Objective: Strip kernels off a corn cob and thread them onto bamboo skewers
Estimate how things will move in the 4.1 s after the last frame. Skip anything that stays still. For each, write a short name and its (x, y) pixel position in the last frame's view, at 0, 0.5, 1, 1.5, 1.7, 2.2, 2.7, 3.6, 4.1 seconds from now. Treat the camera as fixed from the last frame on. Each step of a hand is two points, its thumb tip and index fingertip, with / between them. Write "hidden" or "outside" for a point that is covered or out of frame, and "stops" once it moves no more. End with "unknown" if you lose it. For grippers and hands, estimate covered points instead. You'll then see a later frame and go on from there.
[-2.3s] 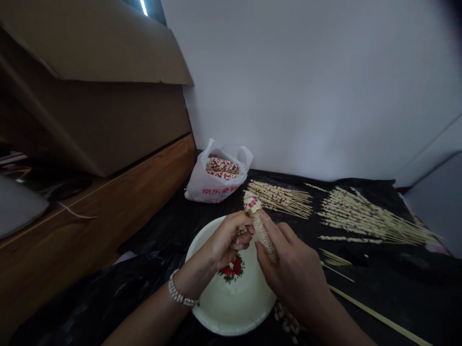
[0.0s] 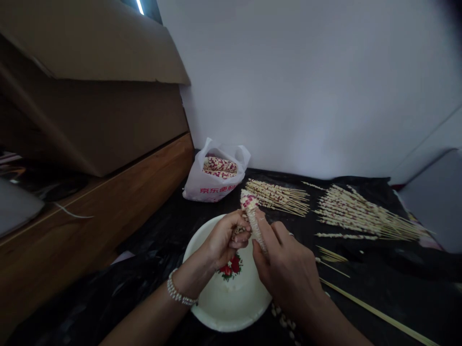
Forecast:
left hand: (249, 227)/(245, 223) (252, 216)/(259, 223) (250, 209)/(248, 221) (251, 210)/(243, 222) (249, 210)/(246, 221) (250, 207)/(251, 221) (249, 215)/(242, 228) (247, 210)/(254, 214) (246, 218)/(242, 223)

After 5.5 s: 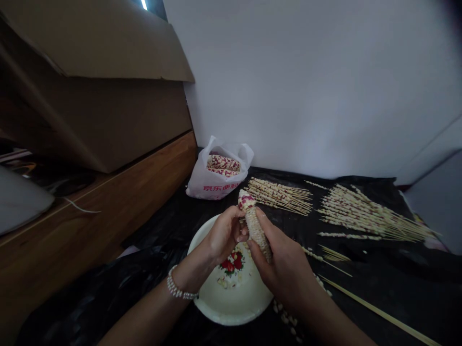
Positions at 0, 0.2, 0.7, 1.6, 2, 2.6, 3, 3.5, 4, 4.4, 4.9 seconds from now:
left hand: (250, 217)/(248, 221) (251, 221)/(249, 218) (250, 209)/(250, 218) (249, 207)/(248, 214) (245, 217)/(251, 211) (251, 217)/(249, 214) (249, 207)/(246, 219) (250, 222)/(242, 221) (254, 203)/(245, 221) (255, 208)/(245, 223) (249, 222)/(244, 223)

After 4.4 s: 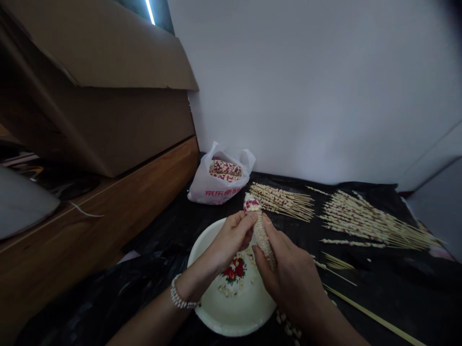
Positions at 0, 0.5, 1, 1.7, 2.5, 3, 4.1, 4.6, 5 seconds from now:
left hand: (257, 214)/(248, 229) (252, 228)/(247, 228) (251, 214)/(247, 226) (255, 217)/(249, 230) (253, 215)/(248, 232) (252, 224)/(248, 228) (250, 213)/(248, 224) (250, 212)/(243, 222) (251, 216)/(242, 224)

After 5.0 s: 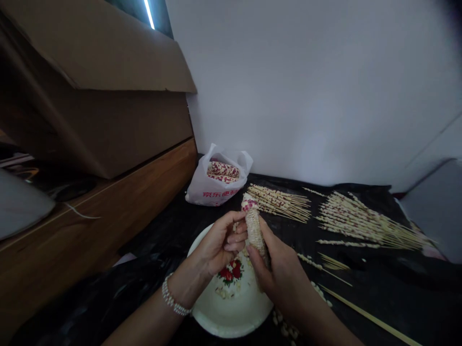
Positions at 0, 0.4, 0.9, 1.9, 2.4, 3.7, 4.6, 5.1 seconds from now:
left hand: (248, 217)/(239, 225) (247, 226)/(236, 229) (246, 216)/(239, 228) (245, 215)/(242, 220) (243, 215)/(238, 220) (244, 213)/(242, 220) (242, 214)/(240, 221) (241, 224)/(235, 221)

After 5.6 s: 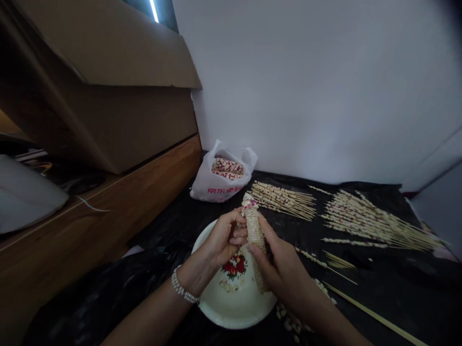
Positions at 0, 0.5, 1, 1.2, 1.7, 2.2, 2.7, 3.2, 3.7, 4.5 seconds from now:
left hand: (246, 224)/(239, 218) (244, 209)/(241, 215) (246, 219)/(240, 217) (244, 210)/(239, 216) (244, 222)/(239, 219) (252, 211)/(247, 216) (252, 203)/(248, 217) (251, 212)/(243, 223) (251, 224)/(244, 221) (248, 220)/(239, 221)

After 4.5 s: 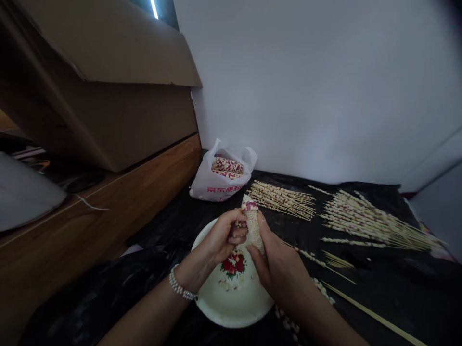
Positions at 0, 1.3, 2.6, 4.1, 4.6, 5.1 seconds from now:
left hand: (248, 219)/(239, 220) (248, 214)/(242, 222) (249, 213)/(245, 221) (253, 205)/(251, 222) (250, 223)/(244, 223) (253, 204)/(249, 226)

